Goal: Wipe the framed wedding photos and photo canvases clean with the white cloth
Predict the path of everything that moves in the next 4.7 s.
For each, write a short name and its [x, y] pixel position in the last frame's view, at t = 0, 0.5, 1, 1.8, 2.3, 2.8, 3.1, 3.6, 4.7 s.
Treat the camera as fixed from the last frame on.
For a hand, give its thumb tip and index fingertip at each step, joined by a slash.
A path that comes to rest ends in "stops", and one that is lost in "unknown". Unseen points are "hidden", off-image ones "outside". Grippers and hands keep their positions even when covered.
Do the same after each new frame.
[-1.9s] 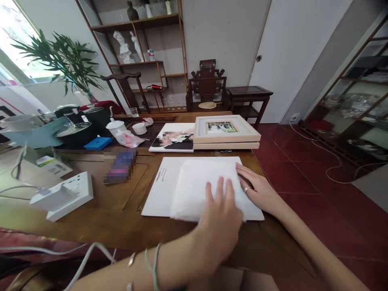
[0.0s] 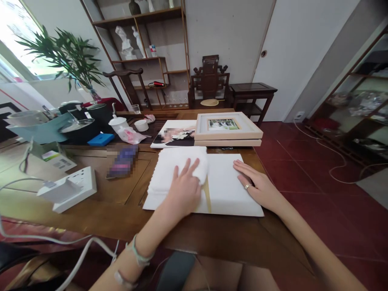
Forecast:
white folded cloth: [179, 170] [165, 197] [167, 161] [164, 180] [166, 172] [163, 182] [169, 164] [195, 164] [208, 172]
left hand: [196, 184]/[196, 194] [185, 222]/[186, 239] [181, 175]/[179, 183] [175, 204]/[172, 218] [176, 195]/[173, 208] [174, 207]/[172, 219] [185, 173]/[185, 182] [217, 173]/[216, 174] [235, 190]/[231, 183]

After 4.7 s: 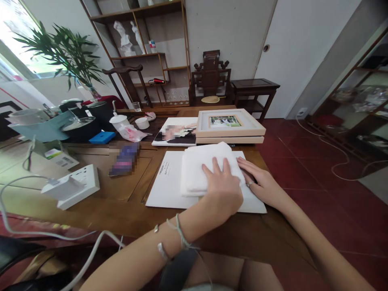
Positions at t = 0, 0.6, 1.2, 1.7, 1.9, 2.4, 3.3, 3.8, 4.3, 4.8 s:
white folded cloth: [210, 169] [218, 196] [231, 213] [212, 164] [222, 160] [214, 184] [212, 187] [217, 207] [206, 165] [206, 167]
left hand: [238, 187]/[233, 181] [256, 231]/[248, 217] [274, 231]/[262, 204] [240, 170]/[234, 170] [246, 157]/[242, 165] [246, 201]/[238, 193] [246, 210]/[239, 203] [246, 238]/[244, 227] [227, 184]/[228, 178] [227, 183]/[226, 178]

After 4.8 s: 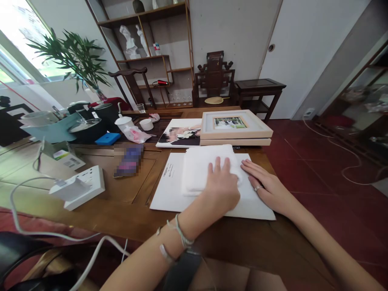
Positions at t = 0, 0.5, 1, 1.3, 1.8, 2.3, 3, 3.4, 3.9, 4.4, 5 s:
white folded cloth: [211, 170] [213, 201] [195, 163] [194, 193] [191, 169] [188, 172] [174, 177] [169, 173] [163, 177] [170, 195] [199, 162]
left hand: [233, 187]/[231, 182] [243, 237]/[237, 232] [206, 184]/[211, 189] [212, 225]/[215, 235] [208, 192]/[211, 202] [201, 194]/[206, 205] [184, 199]/[188, 213] [181, 193]/[184, 207] [175, 193]/[178, 207] [182, 223]/[186, 238] [219, 174]/[220, 172]

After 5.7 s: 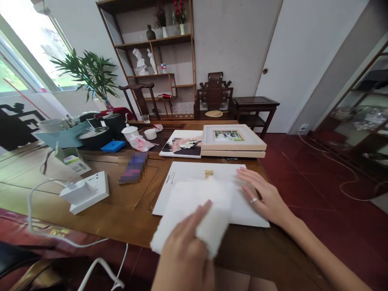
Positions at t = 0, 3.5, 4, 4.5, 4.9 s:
white folded cloth: [194, 215] hidden [151, 206] stops
dark bridal photo canvas with white back and stand: [210, 192] hidden [157, 174] [166, 157] [167, 156]
white couple portrait canvas: [183, 143] [181, 140] [175, 128] [171, 128] [176, 139]
right hand: [245, 189]/[236, 177] [177, 155]/[171, 145] [175, 130]/[169, 129] [172, 130]/[164, 128] [168, 149]/[166, 143]

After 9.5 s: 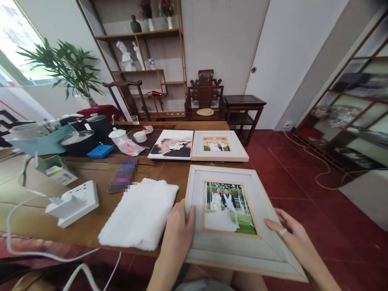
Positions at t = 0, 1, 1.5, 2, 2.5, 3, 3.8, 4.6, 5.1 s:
white folded cloth: [141, 213] [141, 213] [141, 213] [141, 209] [154, 178] [133, 155] [172, 180] [173, 176] [172, 174]
framed wedding photo with green garden scene: [229, 209] [226, 203] [222, 203] [224, 202] [212, 199] [203, 196] stops
left hand: [192, 206]/[193, 205] [150, 236]/[153, 236] [149, 240]/[149, 234] [159, 224]/[158, 227] [155, 194]/[155, 183] [156, 181]/[157, 176] [177, 197]/[183, 204] [175, 194]/[188, 191] [178, 194]/[186, 194]
right hand: [265, 217]/[263, 212] [255, 198]/[256, 181] [254, 200]/[251, 186] [255, 200]/[250, 187] [242, 200]/[236, 186] [235, 200]/[225, 188] [233, 197]/[223, 180] stops

